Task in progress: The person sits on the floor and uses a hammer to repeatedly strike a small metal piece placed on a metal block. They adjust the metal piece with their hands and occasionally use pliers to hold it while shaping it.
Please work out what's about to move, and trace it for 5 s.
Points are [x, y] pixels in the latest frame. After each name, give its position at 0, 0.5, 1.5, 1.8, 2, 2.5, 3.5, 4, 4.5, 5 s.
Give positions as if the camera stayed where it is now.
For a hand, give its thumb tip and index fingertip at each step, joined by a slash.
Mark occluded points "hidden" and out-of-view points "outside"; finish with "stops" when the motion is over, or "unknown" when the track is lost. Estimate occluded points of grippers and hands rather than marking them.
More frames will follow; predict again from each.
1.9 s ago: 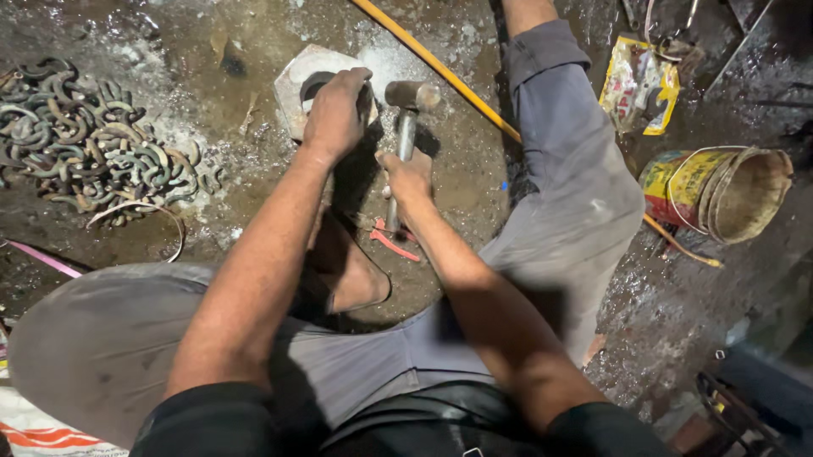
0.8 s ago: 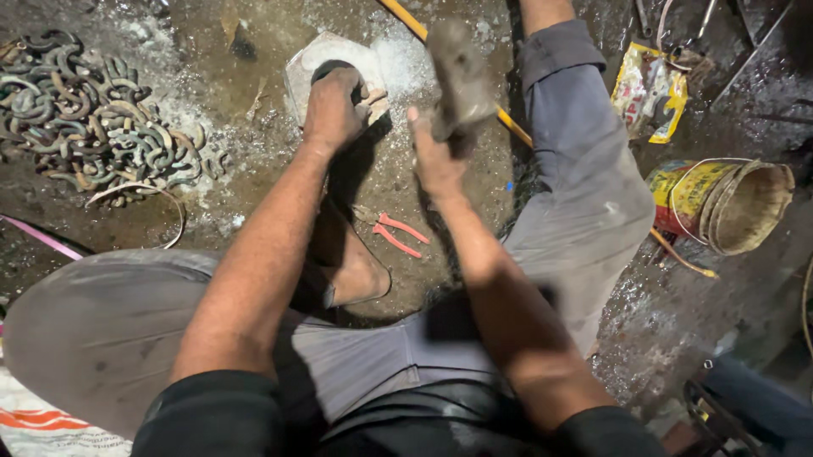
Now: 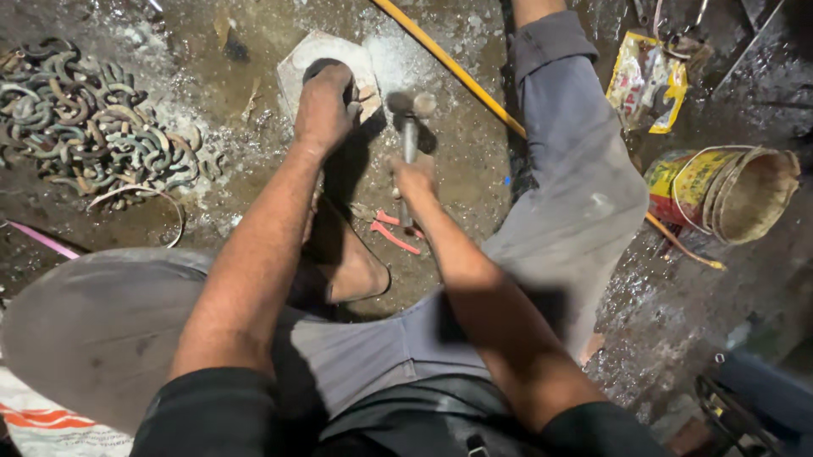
steel hammer: [409, 127] [397, 144] [349, 224] stops
small curved copper piece: [363, 96] [354, 76] [361, 74] hidden hidden hidden [358, 83] [371, 123] [358, 102] [356, 92]
left hand: [353, 103]/[346, 85] [353, 76]/[349, 75] unknown
right hand: [390, 159]/[397, 171] [383, 145]/[403, 123] [370, 108]/[375, 102] [377, 110]/[379, 107] [384, 109]/[391, 105] [366, 108]/[378, 101] [361, 97]/[367, 81] [364, 119]/[371, 115] [360, 121]/[369, 114] [357, 109]/[368, 107]

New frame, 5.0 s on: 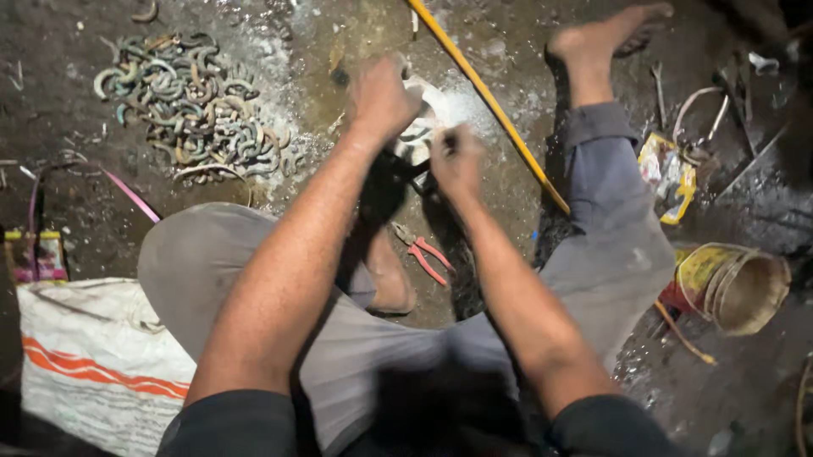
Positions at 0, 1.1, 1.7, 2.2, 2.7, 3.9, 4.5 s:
red-handled pliers: [420, 249] [420, 249] [420, 249] [420, 249] [420, 249] [450, 170] [454, 165]
small curved copper piece: [438, 132] [434, 124] [454, 115] [447, 122] [440, 154] [426, 96] [430, 103]
left hand: [413, 96]/[399, 83] [420, 118]/[400, 112] [439, 125]/[442, 105] [416, 99]/[406, 77] [435, 84]/[425, 99] [427, 87]/[429, 94] [432, 108]/[424, 106]
right hand: [436, 144]/[445, 145] [435, 140]/[442, 142] [452, 121]/[461, 110] [444, 144]/[451, 147] [436, 168]/[444, 168] [432, 198]/[436, 191] [435, 192]/[445, 190]

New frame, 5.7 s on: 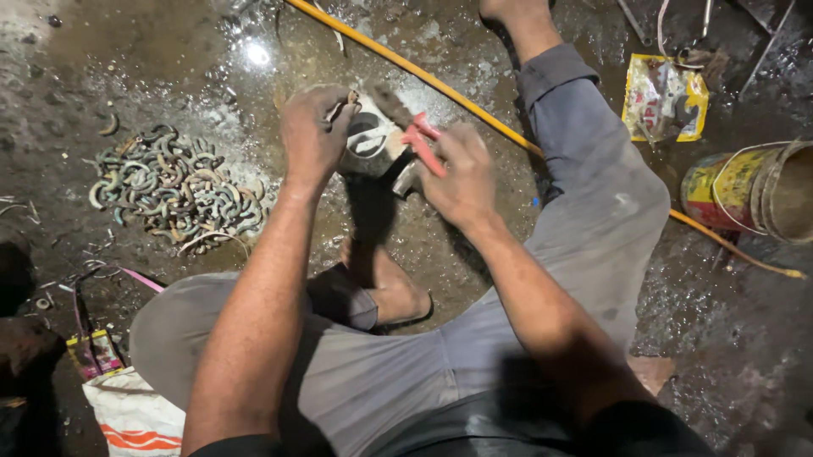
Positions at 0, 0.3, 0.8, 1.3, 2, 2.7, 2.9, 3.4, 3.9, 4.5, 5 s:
red-handled pliers: [414, 132] [413, 137] [411, 139] [404, 143] [405, 141] [398, 158] [406, 148] [396, 152] [401, 153] [391, 153] [379, 174]
small curved copper piece: [352, 98] [353, 100] [351, 95] [354, 97] [355, 89] [345, 92] [339, 78] [338, 93] [335, 68] [341, 59] [311, 53]
left hand: [353, 105]/[347, 93] [353, 109]/[346, 98] [354, 103]/[350, 86] [357, 107]/[355, 93] [358, 98]/[360, 84] [340, 105]/[359, 83] [332, 83]/[348, 78] [320, 64]/[329, 64] [337, 66]/[344, 67] [343, 60]/[357, 62] [304, 47]/[321, 54]
right hand: [420, 158]/[433, 151] [413, 163]/[422, 145] [410, 175]/[414, 155] [405, 177]/[413, 157] [405, 177]/[413, 164] [395, 194]/[399, 186] [401, 183]/[406, 175] [397, 189]/[408, 173] [400, 185]/[408, 163] [388, 187]/[400, 181] [373, 209]/[376, 194]

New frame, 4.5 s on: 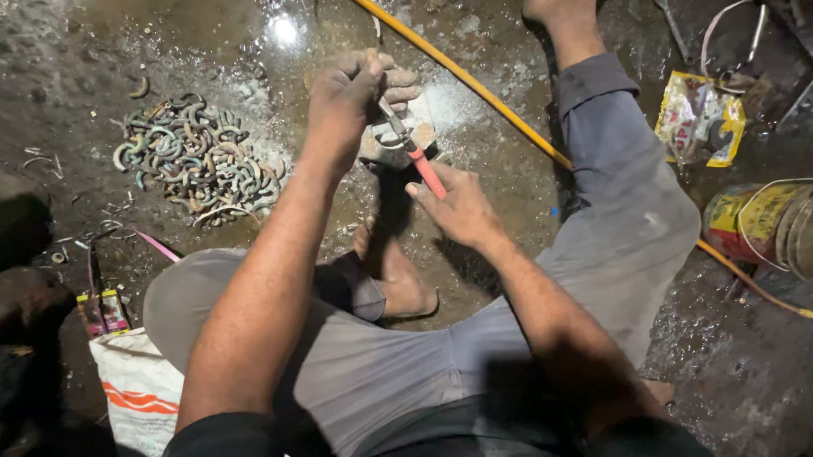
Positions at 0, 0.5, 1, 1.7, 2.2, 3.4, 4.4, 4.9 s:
steel hammer: [428, 186] [428, 186] [428, 186] [428, 186] [428, 186] [442, 162] [420, 127] [400, 130]
red-handled pliers: [415, 155] [403, 175] [428, 228] [448, 201] [425, 192] [425, 237] stops
small curved copper piece: [373, 61] [344, 54] hidden hidden hidden hidden hidden hidden
left hand: [375, 62]/[388, 65] [339, 48]/[354, 55] outside [401, 118]/[393, 105] [200, 123]/[185, 105] [357, 145]/[353, 141] [354, 140]/[356, 133] [363, 146]/[356, 130]
right hand: [410, 188]/[423, 183] [394, 209]/[399, 194] [423, 261]/[428, 236] [436, 229]/[449, 215] [421, 229]/[418, 213] [447, 184]/[465, 178] [409, 145]/[418, 159] [391, 155]/[404, 156]

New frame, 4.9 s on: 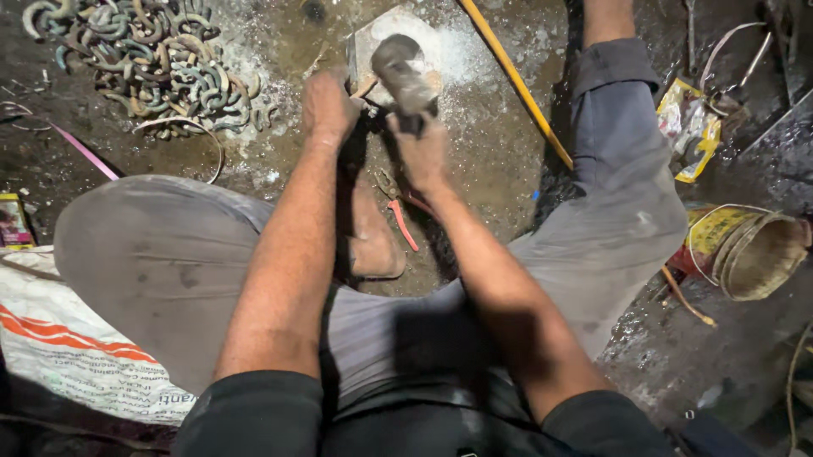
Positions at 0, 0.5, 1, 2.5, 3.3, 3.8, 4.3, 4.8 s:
steel hammer: [408, 91] [397, 96] [428, 160] [435, 174] stops
small curved copper piece: [363, 89] [361, 89] [364, 72] [459, 45] [434, 54] [461, 77] [448, 63] [455, 101]
left hand: [357, 97]/[353, 77] [347, 90]/[351, 75] [362, 67]/[352, 68] [422, 39]/outside [420, 68]/[418, 62] [415, 80]/[427, 59] [417, 68]/[420, 9] outside
right hand: [394, 116]/[404, 121] [387, 121]/[397, 118] [426, 165]/[455, 140] [460, 60]/[470, 50] [435, 78]/[447, 77] [450, 79]/[461, 61] [452, 85]/[461, 85] [459, 106]/[467, 96]

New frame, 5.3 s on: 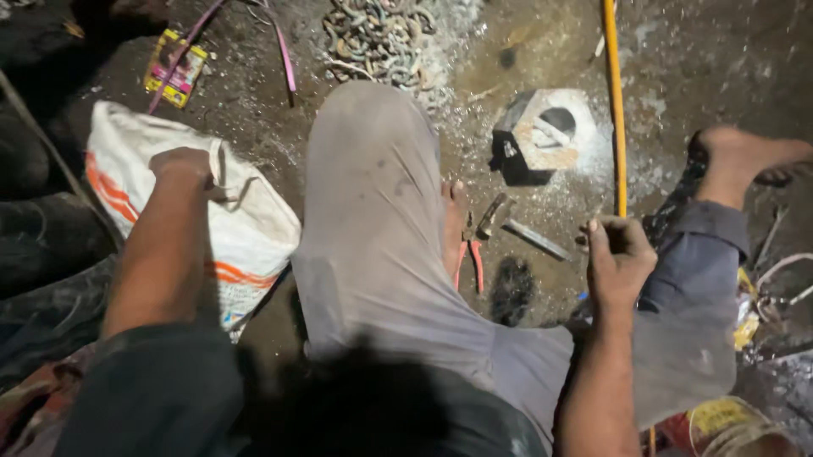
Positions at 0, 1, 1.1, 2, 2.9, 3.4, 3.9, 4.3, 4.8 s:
steel hammer: [518, 230] hidden hidden hidden [530, 222] [515, 227] [599, 194] [554, 186] [553, 193]
small curved metal piece: hidden hidden hidden hidden outside [507, 86] [535, 161] stops
white sack with orange stripes: [210, 216] [187, 203] stops
left hand: [216, 178]/[208, 168] [371, 102]/[376, 100] [383, 86]/[384, 87] [396, 94]/[401, 89] outside [545, 128]/[551, 100] [530, 163]/[532, 150] [529, 154]/[530, 143] [533, 156]/[532, 146]
right hand: [597, 222]/[598, 223] [577, 239]/[585, 237] [577, 236]/[586, 233] [562, 241]/[566, 232] [541, 224]/[542, 215] [515, 234]/[530, 231] [583, 199]/[570, 211] [544, 179]/[541, 199] [539, 184]/[541, 195]

